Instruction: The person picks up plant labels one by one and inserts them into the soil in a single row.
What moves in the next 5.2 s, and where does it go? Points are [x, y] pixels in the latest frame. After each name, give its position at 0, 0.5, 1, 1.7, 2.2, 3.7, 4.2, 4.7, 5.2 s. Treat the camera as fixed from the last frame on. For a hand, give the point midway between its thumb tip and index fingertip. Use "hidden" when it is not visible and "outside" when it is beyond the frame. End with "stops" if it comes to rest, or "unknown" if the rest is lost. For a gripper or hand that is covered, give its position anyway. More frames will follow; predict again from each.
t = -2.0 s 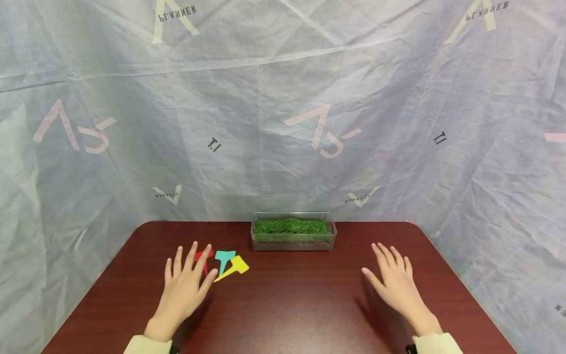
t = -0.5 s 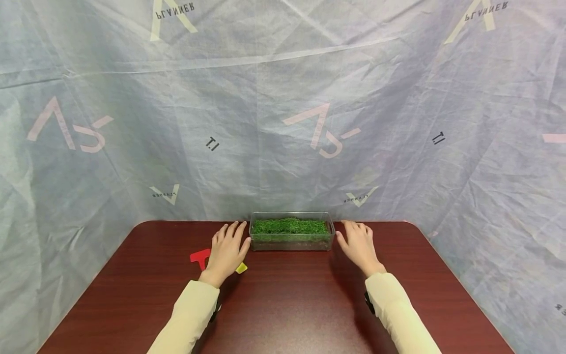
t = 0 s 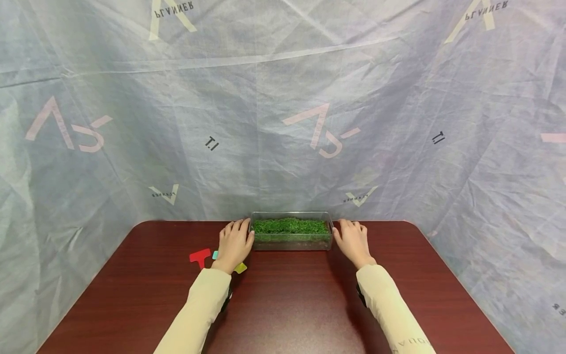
clear planter box with green grass: [292, 231] [291, 231] [292, 231] [293, 236] [294, 241] [297, 267] [299, 274] [299, 279] [299, 278]
left hand: [252, 226] [254, 227] [254, 228] [254, 234] [254, 240] [253, 269] [252, 277] stops
right hand: [337, 226] [335, 226] [333, 228] [335, 231] [337, 237] [348, 266] [350, 273] [353, 278] [352, 277]

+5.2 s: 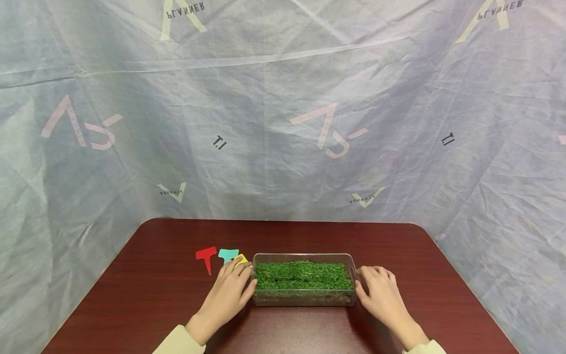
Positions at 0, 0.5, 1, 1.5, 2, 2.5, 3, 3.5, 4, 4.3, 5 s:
left hand: [255, 280] [249, 268] [243, 262] [244, 258] [246, 261] [245, 262] [245, 262] [245, 262] [242, 264] [241, 264] [240, 259]
right hand: [358, 279] [354, 266] [351, 260] stops

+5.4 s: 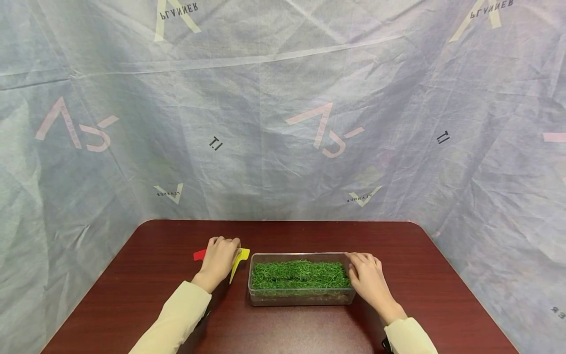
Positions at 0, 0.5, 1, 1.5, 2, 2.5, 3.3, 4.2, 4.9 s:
yellow plant label: [240, 258] [246, 242] [263, 232] [286, 236] [307, 244] [323, 254] [333, 263] stops
left hand: [240, 252] [244, 238] [261, 229] [284, 235] [306, 242] [322, 252] [331, 260] stops

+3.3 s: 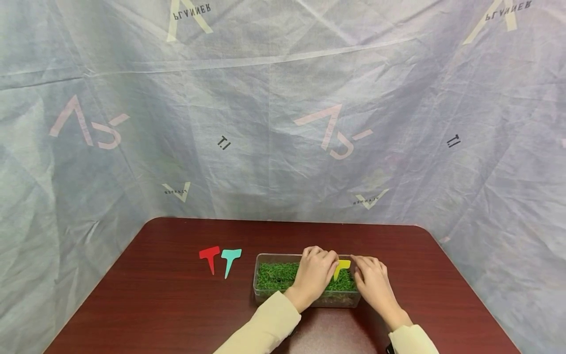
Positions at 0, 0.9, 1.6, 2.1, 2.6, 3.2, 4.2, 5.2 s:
left hand: [339, 264] [342, 266] [341, 266] [335, 265] [309, 255] [265, 245] [236, 253] [233, 255]

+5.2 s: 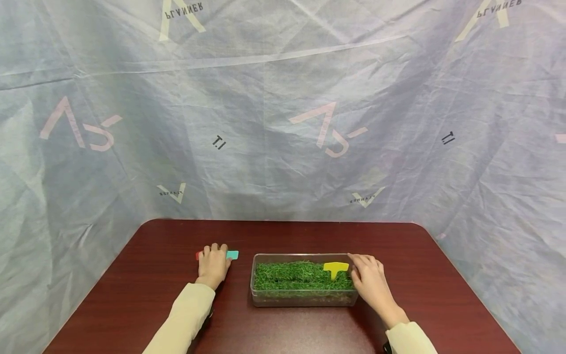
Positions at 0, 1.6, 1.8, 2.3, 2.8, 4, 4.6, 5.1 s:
teal plant label: [232, 255] [229, 254] [231, 253] [240, 243] [256, 236] [296, 254] [306, 262] [309, 266]
left hand: [229, 255] [228, 248] [230, 246] [239, 238] [254, 235] [296, 253] [307, 261] [309, 264]

